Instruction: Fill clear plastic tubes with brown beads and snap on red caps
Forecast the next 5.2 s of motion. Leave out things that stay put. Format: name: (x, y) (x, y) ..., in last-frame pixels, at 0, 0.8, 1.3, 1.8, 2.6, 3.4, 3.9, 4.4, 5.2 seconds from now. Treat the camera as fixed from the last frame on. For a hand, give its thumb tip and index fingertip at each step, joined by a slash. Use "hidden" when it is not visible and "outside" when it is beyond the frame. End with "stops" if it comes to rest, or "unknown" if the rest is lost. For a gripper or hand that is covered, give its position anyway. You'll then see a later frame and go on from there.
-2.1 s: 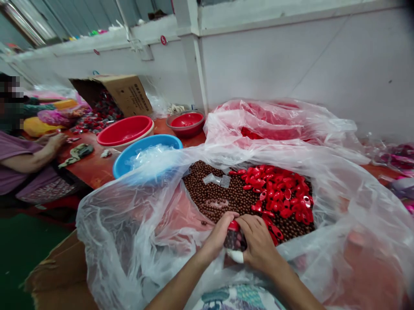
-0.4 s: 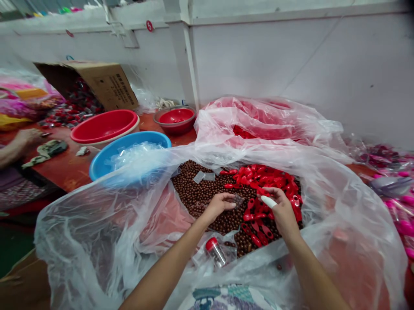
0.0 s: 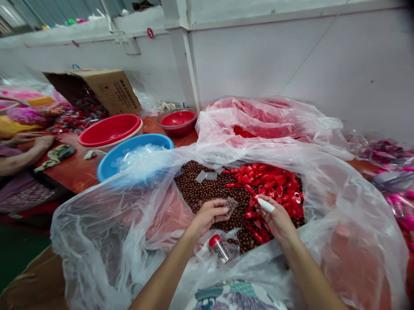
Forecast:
clear plastic tube: (230, 206) (235, 217) (235, 216) (235, 218) (235, 220) (235, 222) (238, 231) (231, 237) (230, 247)
red plastic cap: (257, 203) (244, 199) (244, 202) (248, 202) (246, 201) (235, 212) (235, 215) (231, 222) (229, 232)
left hand: (230, 210)/(231, 203) (233, 222)/(235, 214) (233, 222)/(235, 214) (233, 224)/(235, 214) (233, 231)/(235, 214) (240, 229)/(237, 217) (224, 208)/(240, 217) (230, 211)/(240, 226) (230, 225)/(237, 221)
right hand: (261, 203)/(259, 196) (245, 210)/(242, 198) (246, 212)/(242, 201) (249, 212)/(246, 201) (248, 213)/(244, 202) (240, 230)/(240, 208) (240, 237)/(238, 214) (236, 243)/(233, 216) (231, 250)/(225, 228)

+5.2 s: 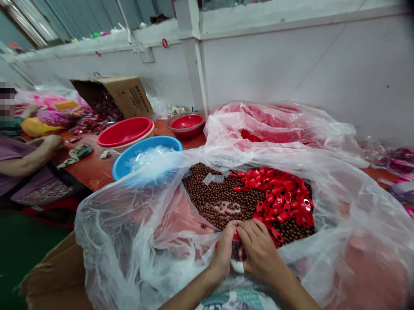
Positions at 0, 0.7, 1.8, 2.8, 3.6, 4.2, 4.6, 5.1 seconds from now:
red plastic cap: (236, 235) (228, 242) (228, 242) (228, 242) hidden hidden hidden hidden
clear plastic tube: (208, 179) (211, 188) (241, 198) (238, 212) (246, 221) (248, 228) stops
red plastic cap: hidden hidden hidden (260, 206) (261, 212) (260, 221) (256, 225) (251, 221)
left hand: (237, 227)/(244, 224) (211, 194)/(214, 185) (242, 207)/(242, 192) (249, 222)/(243, 208) (249, 226)/(250, 216) (251, 228)/(254, 217) (249, 230)/(252, 220) (247, 230)/(248, 220)
right hand: (238, 252)/(232, 230) (248, 232)/(242, 220) (263, 198)/(263, 190) (260, 210)/(259, 197) (263, 219)/(264, 203) (257, 227)/(256, 217) (261, 236)/(254, 219) (260, 233)/(251, 217)

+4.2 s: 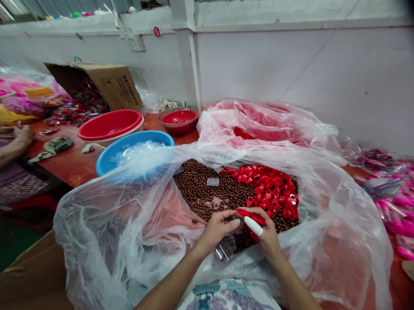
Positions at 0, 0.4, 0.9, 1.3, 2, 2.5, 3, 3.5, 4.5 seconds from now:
clear plastic tube: (237, 221) (238, 224) (235, 223) (239, 227) (241, 228) (239, 227) (235, 236) (235, 229) (227, 243)
red plastic cap: (250, 215) (245, 219) (240, 216) (243, 218) (245, 216) (244, 219) (239, 227) (238, 215) (229, 229)
left hand: (241, 222)/(244, 212) (239, 224)/(242, 214) (237, 224)/(238, 215) (241, 227)/(244, 216) (245, 228)/(248, 217) (241, 228)/(244, 218) (236, 216)/(246, 222) (226, 208)/(243, 212) (227, 217)/(232, 212)
right hand: (246, 222)/(246, 212) (250, 229)/(244, 213) (249, 226)/(241, 212) (251, 227)/(243, 213) (251, 224)/(246, 213) (254, 231)/(245, 218) (248, 238)/(239, 224) (235, 238)/(240, 210) (228, 246)/(229, 223)

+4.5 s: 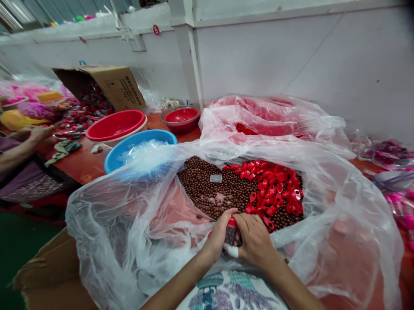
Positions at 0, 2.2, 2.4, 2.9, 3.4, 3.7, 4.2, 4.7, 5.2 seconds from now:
clear plastic tube: hidden (231, 230) (225, 224) (225, 216) (243, 211) (243, 209) (239, 212) stops
red plastic cap: hidden hidden hidden hidden (269, 217) (271, 219) (259, 212) (255, 210) (258, 214)
right hand: (232, 239)/(232, 216) (233, 240)/(233, 229) (223, 235)/(227, 229) (266, 231)/(248, 218) (269, 222)/(269, 208) (272, 220)/(273, 209) (263, 217)/(260, 205) (260, 216)/(256, 205) (261, 219)/(258, 209)

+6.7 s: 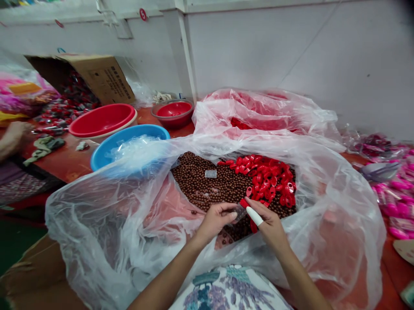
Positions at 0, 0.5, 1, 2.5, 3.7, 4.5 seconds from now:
clear plastic tube: (238, 214) (240, 212) (229, 218) (225, 218) (220, 242) (224, 239)
red plastic cap: (245, 204) (243, 201) (232, 206) (227, 205) (219, 228) (225, 228)
clear plastic tube: (211, 174) (211, 174) (211, 174) (211, 174) (212, 175) (238, 189)
left hand: (240, 215)/(240, 206) (240, 214)/(241, 206) (226, 197)/(235, 202) (218, 195)/(232, 199) (214, 177)/(216, 172) (242, 191)/(242, 186)
right hand: (249, 212)/(245, 200) (239, 225)/(241, 196) (229, 226)/(229, 202) (229, 219)/(230, 193) (224, 250)/(218, 217) (265, 214)/(252, 202)

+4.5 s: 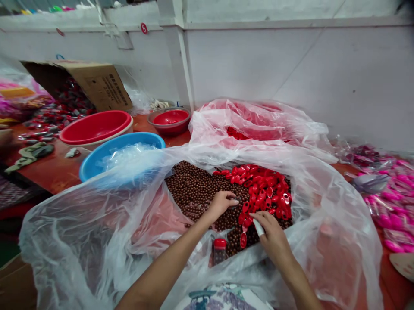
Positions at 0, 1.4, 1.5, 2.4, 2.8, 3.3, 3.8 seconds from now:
clear plastic tube: (234, 201) (221, 214) (220, 213) (223, 222) (222, 223) (224, 227) (225, 229)
red plastic cap: (248, 220) (236, 211) (236, 213) (230, 217) (228, 218) (232, 222) (233, 220)
left hand: (238, 203)/(238, 198) (221, 219)/(223, 209) (220, 218)/(222, 208) (226, 224)/(227, 212) (227, 225)/(227, 211) (230, 229)/(230, 215) (230, 228)/(226, 208)
right hand: (261, 228)/(249, 215) (247, 212)/(236, 202) (242, 210)/(239, 205) (234, 227)/(229, 213) (236, 228)/(227, 216) (237, 221)/(237, 208) (228, 239)/(231, 213)

